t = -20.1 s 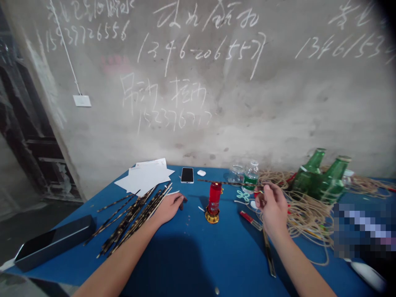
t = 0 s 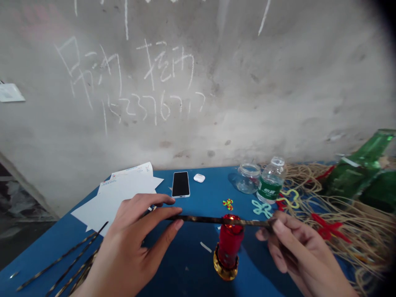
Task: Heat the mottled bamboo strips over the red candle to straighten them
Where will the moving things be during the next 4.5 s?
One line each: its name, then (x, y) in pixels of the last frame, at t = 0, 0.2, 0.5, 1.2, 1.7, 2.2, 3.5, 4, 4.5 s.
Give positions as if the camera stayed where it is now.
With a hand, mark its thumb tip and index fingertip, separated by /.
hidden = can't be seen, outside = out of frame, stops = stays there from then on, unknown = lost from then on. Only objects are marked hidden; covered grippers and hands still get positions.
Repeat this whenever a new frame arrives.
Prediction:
mottled bamboo strip: (212, 219) (212, 220) (208, 217) (203, 215) (201, 215) (200, 214) (195, 213) (192, 212) (191, 203)
left hand: (173, 219)/(180, 212) (172, 218)/(180, 212) (170, 214)/(177, 209) (168, 211)/(174, 206) (167, 209)/(173, 206) (167, 206)/(172, 204) (163, 205)/(168, 204) (161, 206)/(164, 205) (162, 204)/(164, 204)
right hand: (271, 220)/(267, 231) (270, 220)/(265, 232) (266, 221)/(259, 228) (264, 222)/(255, 225) (262, 223)/(254, 226) (263, 224)/(254, 228) (263, 224)/(253, 228) (263, 221)/(253, 227) (267, 219)/(255, 228)

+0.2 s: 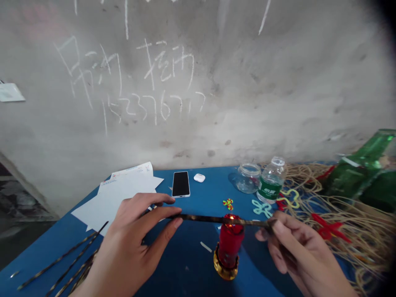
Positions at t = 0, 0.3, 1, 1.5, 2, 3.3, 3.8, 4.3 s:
mottled bamboo strip: (212, 219) (208, 217) (204, 215) (201, 215) (200, 214) (195, 212) (192, 212) (191, 203)
left hand: (172, 218)/(180, 212) (170, 214)/(177, 209) (168, 210)/(174, 205) (167, 209)/(173, 206) (167, 206)/(172, 204) (164, 205)/(168, 204) (161, 205)/(164, 204) (163, 204)/(164, 203)
right hand: (270, 220)/(265, 231) (266, 221)/(259, 228) (264, 222)/(255, 225) (262, 222)/(254, 226) (263, 224)/(254, 227) (263, 224)/(253, 228) (263, 221)/(253, 226) (267, 219)/(255, 228)

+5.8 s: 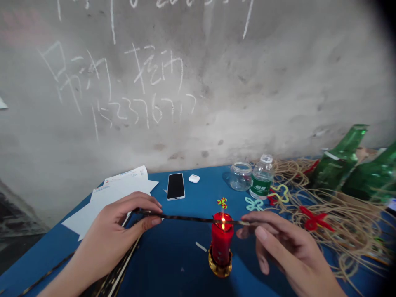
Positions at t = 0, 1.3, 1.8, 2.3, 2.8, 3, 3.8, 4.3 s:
mottled bamboo strip: (192, 219) (178, 210) (177, 211) (176, 212) (178, 208) (183, 212) (189, 211) (204, 222)
left hand: (161, 213)/(160, 214) (146, 205)/(149, 205) (145, 204)/(149, 206) (144, 205)/(148, 207) (144, 205)/(148, 205) (147, 207)/(151, 208) (158, 213)/(161, 212) (164, 221)/(167, 223)
right hand: (256, 224)/(240, 220) (259, 223)/(239, 208) (260, 223)/(239, 210) (260, 223)/(240, 211) (261, 221)/(240, 210) (268, 208)/(252, 199) unknown

